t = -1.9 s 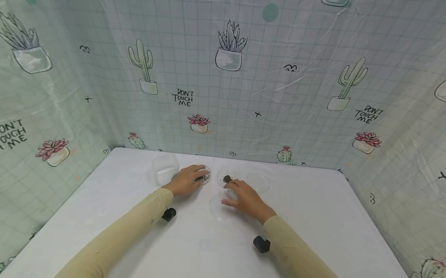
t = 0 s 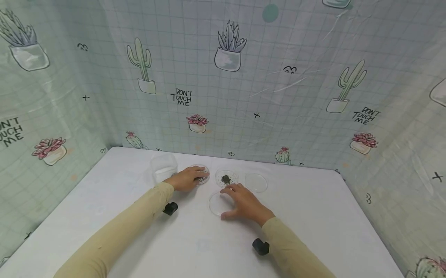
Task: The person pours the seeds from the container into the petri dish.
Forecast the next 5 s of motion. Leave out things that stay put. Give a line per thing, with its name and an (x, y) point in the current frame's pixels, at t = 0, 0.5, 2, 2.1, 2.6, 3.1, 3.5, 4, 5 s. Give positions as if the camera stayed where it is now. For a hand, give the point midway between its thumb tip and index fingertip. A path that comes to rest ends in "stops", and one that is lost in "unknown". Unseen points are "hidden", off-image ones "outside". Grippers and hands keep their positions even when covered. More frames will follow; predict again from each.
clear round petri dish lid: (223, 205) (224, 202) (226, 194) (227, 193) (227, 191) (227, 188) (227, 186) (227, 183) (227, 178)
right hand: (219, 206) (220, 202) (222, 193) (222, 193) (223, 191) (223, 189) (223, 187) (223, 185) (224, 181)

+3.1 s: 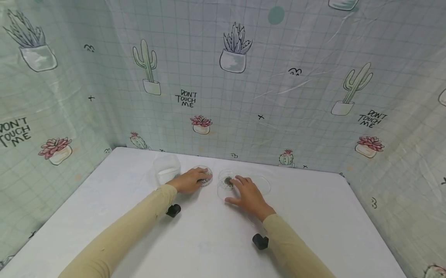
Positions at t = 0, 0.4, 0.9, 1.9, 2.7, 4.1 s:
clear round petri dish lid: (231, 190) (231, 187) (230, 184) (230, 180) stops
right hand: (226, 191) (226, 189) (226, 186) (228, 182) (227, 182) (232, 183)

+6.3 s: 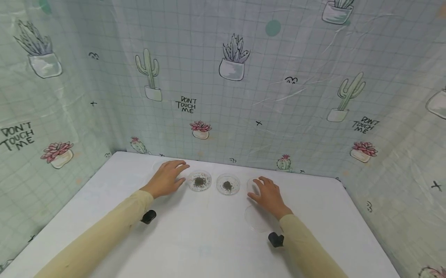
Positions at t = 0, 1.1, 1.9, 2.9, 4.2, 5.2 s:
translucent plastic seed container: (165, 171) (168, 172) (168, 172) (168, 171) (175, 167) (189, 164)
left hand: (185, 174) (175, 171) (170, 169) (164, 169) (169, 165) (185, 163)
right hand: (250, 187) (257, 189) stops

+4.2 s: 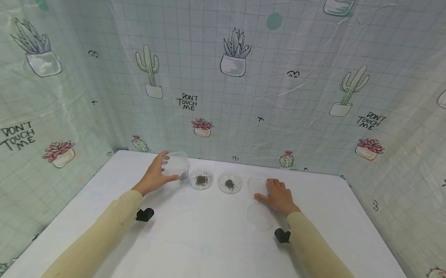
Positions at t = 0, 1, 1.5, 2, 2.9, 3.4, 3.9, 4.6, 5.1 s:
translucent plastic seed container: (176, 166) (190, 162) (196, 162) (200, 163) (209, 163) (214, 164) (220, 164) (226, 165) (231, 167)
left hand: (171, 164) (186, 161) (192, 160) (195, 161) (205, 162) (211, 162) (217, 162) (223, 163) (229, 165)

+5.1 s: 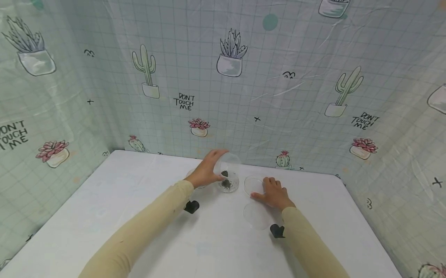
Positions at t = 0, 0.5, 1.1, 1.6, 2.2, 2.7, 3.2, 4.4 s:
translucent plastic seed container: (227, 167) (231, 168) (235, 167) (239, 168) (242, 170) (244, 171) (246, 171) (249, 171)
left hand: (225, 165) (229, 166) (231, 165) (236, 166) (242, 168) (245, 168) (246, 170) (249, 170)

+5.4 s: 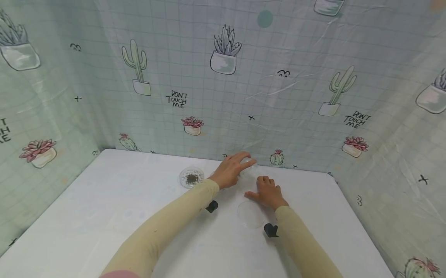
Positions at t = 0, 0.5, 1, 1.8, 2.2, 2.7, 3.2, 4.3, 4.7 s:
translucent plastic seed container: (245, 170) (247, 171) (248, 171) (247, 167) (240, 167) (229, 168) (217, 170) (192, 176) (183, 177)
left hand: (246, 169) (249, 170) (250, 168) (247, 166) (241, 166) (229, 168) (214, 169) (189, 173) (179, 176)
right hand: (251, 188) (250, 187) (251, 187) (251, 187) (251, 185) (252, 184) (253, 186) (253, 195) (252, 198)

